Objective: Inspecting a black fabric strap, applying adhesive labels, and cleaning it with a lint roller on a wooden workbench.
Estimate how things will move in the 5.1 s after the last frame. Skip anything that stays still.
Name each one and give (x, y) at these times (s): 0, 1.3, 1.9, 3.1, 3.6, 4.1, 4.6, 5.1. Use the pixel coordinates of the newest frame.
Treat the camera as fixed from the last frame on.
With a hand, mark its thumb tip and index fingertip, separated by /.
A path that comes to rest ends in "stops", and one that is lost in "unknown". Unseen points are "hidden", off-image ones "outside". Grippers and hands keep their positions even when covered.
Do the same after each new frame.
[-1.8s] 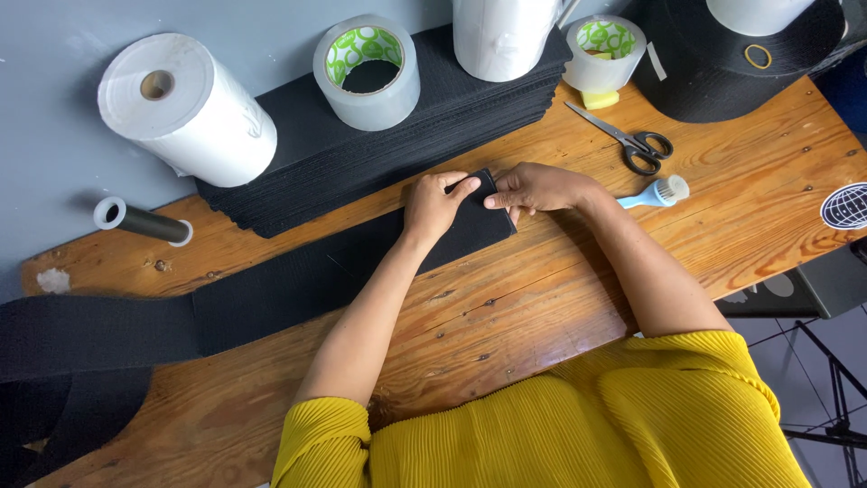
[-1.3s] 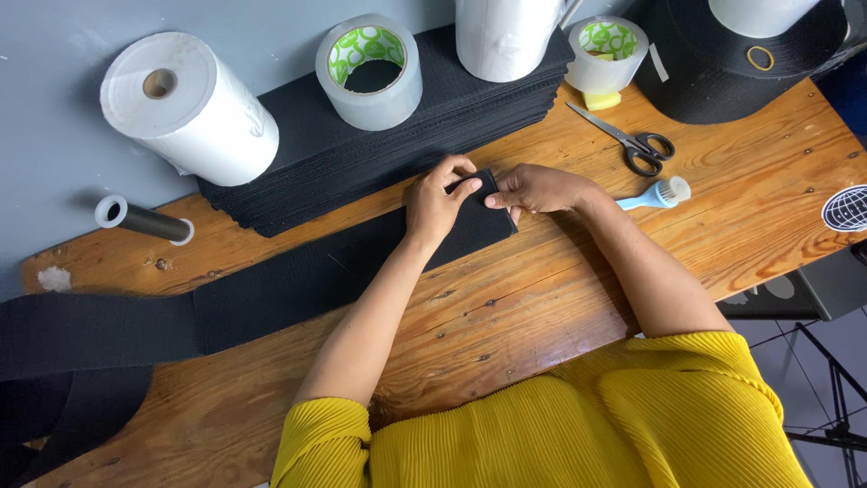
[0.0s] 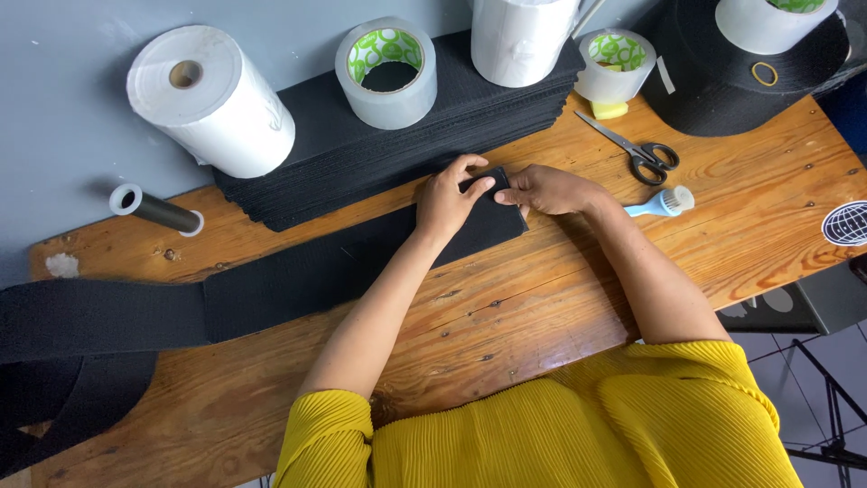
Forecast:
black strap with embossed logo: (355, 263) (464, 212) (484, 207) (485, 206) (483, 207) (484, 210) (502, 221) (510, 221)
long black webbing strip with roll: (115, 316) (118, 341) (136, 360) (136, 362) (137, 358) (137, 356) (143, 357) (151, 349)
left hand: (491, 177)/(486, 159) (310, 252)/(311, 243) (332, 256)/(332, 250) (330, 259)/(328, 247) (330, 256)/(328, 246) (330, 256)/(330, 246) (346, 260)/(346, 250) (356, 257)/(355, 247)
right hand: (496, 198)/(515, 211) (588, 148)/(608, 155) (606, 136)/(625, 140) (602, 136)/(622, 127) (600, 139)/(622, 128) (603, 145)/(626, 135) (627, 159)/(651, 153) (637, 163)/(667, 151)

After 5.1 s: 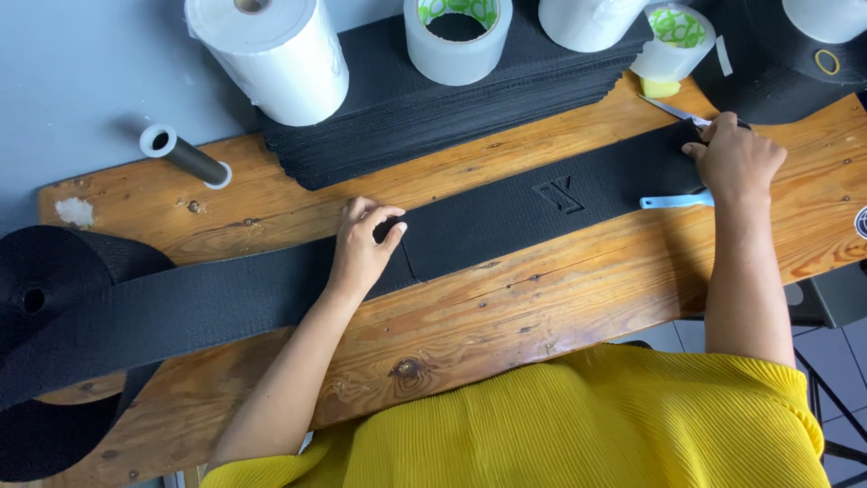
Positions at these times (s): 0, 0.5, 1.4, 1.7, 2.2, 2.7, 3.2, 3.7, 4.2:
clear tape roll with yellow tab: (672, 42) (672, 42) (672, 42) (672, 42) (674, 43) (676, 128) (698, 125) (661, 136) (711, 53)
left hand: (403, 224)/(401, 213) (403, 225)/(401, 206) (512, 240)/(523, 212) stops
right hand: (683, 148)/(717, 137) (685, 150)/(709, 138) (686, 151)/(709, 138) (709, 103)/(731, 92) (684, 69)/(693, 46) (697, 167)/(701, 148) (715, 161)/(721, 140) (663, 179)/(688, 150) (676, 115)/(736, 80)

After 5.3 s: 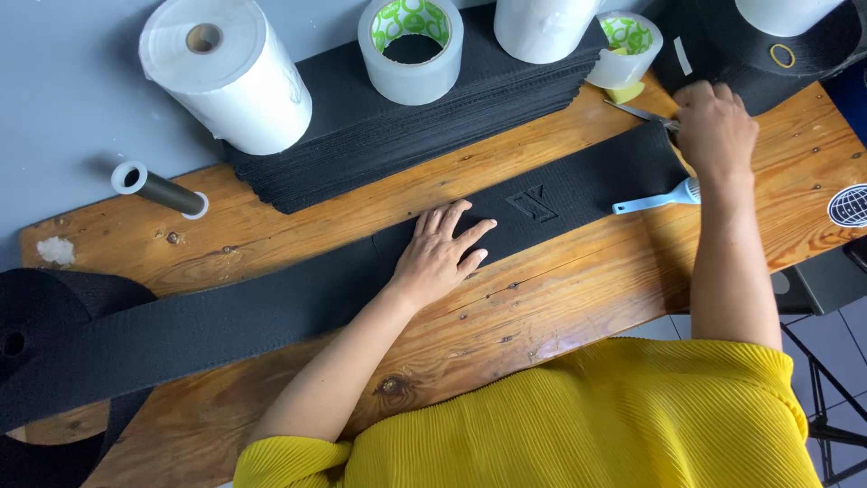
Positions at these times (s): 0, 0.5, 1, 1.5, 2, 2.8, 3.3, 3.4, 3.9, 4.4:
black strap with embossed logo: (531, 205) (531, 205) (530, 205) (519, 226) (545, 194) (519, 213) stops
large clear tape roll: (410, 49) (410, 49) (410, 49) (410, 49) (410, 49) (510, 139) (595, 157) (603, 158) (610, 164) (587, 181)
black-handled scissors: (668, 123) (696, 139) (707, 170) stops
small light blue brush: (661, 199) (661, 199) (661, 199) (518, 197) (401, 180) stops
right hand: (678, 107)/(683, 103) (709, 150)/(716, 131) (681, 182)/(686, 157) (512, 211)/(499, 195) (401, 160)/(390, 124) (523, 192)/(550, 156) (607, 195)/(629, 174) (617, 199)/(636, 173) (639, 207)/(648, 185) (624, 189)/(643, 161)

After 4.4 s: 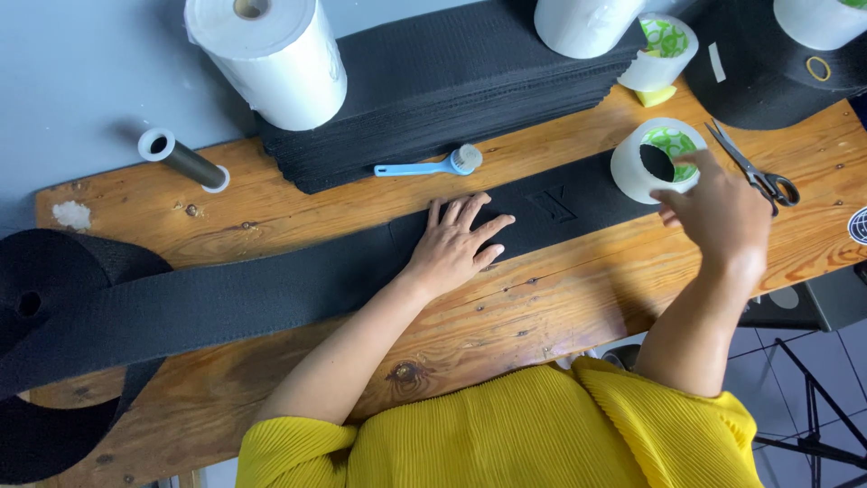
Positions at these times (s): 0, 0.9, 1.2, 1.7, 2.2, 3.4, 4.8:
black strap with embossed logo: (547, 207) (541, 210) (541, 211) (533, 216) (515, 229) (450, 228) (444, 229)
long black webbing strip with roll: (190, 309) (190, 309) (179, 310) (182, 317) (171, 325) (142, 332) (153, 318)
large clear tape roll: (658, 161) (658, 161) (658, 161) (658, 161) (658, 161) (560, 180) (548, 173)
left hand: (499, 246)/(510, 217) (479, 254)/(477, 213) (406, 262)/(401, 225) (382, 271)/(381, 228) (373, 271)/(347, 245) (333, 295)/(311, 236) (461, 256)/(451, 198)
right hand: (655, 192)/(676, 165) (510, 241)/(505, 197) (510, 238)/(504, 198) (503, 247)/(496, 209) (480, 258)/(475, 218) (573, 161)/(577, 143) (592, 153)/(584, 143)

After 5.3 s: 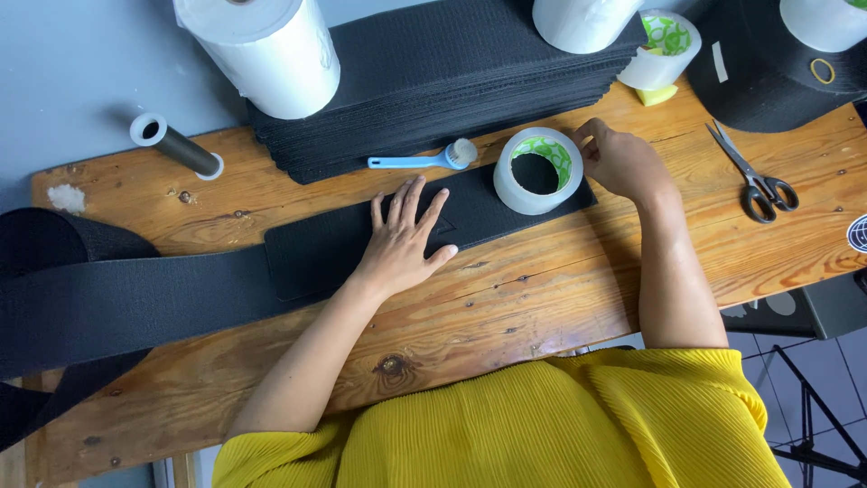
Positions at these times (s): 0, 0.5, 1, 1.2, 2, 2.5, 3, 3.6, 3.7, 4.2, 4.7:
large clear tape roll: (538, 171) (538, 171) (538, 171) (538, 171) (538, 171) (593, 133) (600, 137) (554, 178) stops
right hand: (582, 165)/(580, 143) (590, 172)/(586, 147) (594, 185)/(589, 160) (591, 182)/(596, 161) (598, 153)/(597, 137) (614, 116)/(612, 97) (623, 114)/(621, 93) (585, 141)/(577, 128) (578, 148)/(566, 135) (574, 148)/(565, 132) (578, 157)/(571, 140)

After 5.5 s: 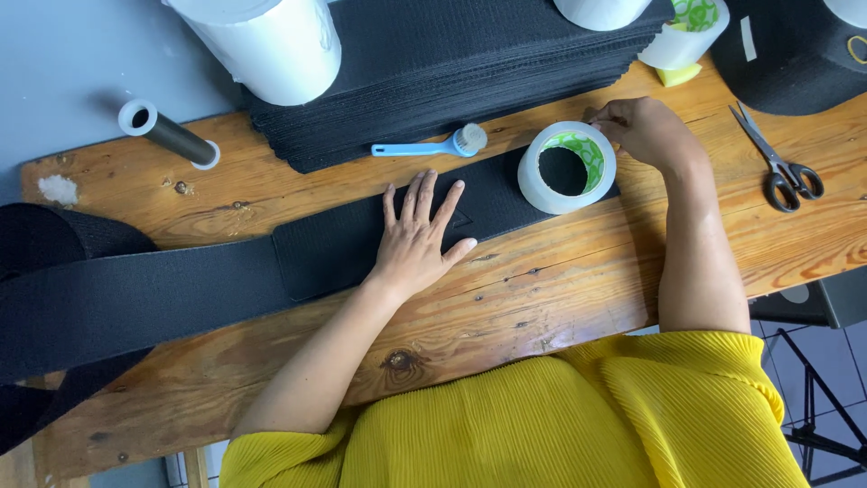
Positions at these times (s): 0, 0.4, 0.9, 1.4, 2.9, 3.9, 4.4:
large clear tape roll: (566, 168) (566, 168) (566, 168) (568, 168) (479, 19) (474, 27) (474, 27)
left hand: (472, 243)/(460, 183) (471, 245)/(461, 184) (422, 253)/(414, 195) stops
right hand: (598, 128)/(592, 125) (599, 128)/(596, 124) (608, 99)/(601, 102) (581, 135)/(577, 122) (514, 66)/(530, 37) (594, 145)/(597, 129) (598, 144)/(592, 126)

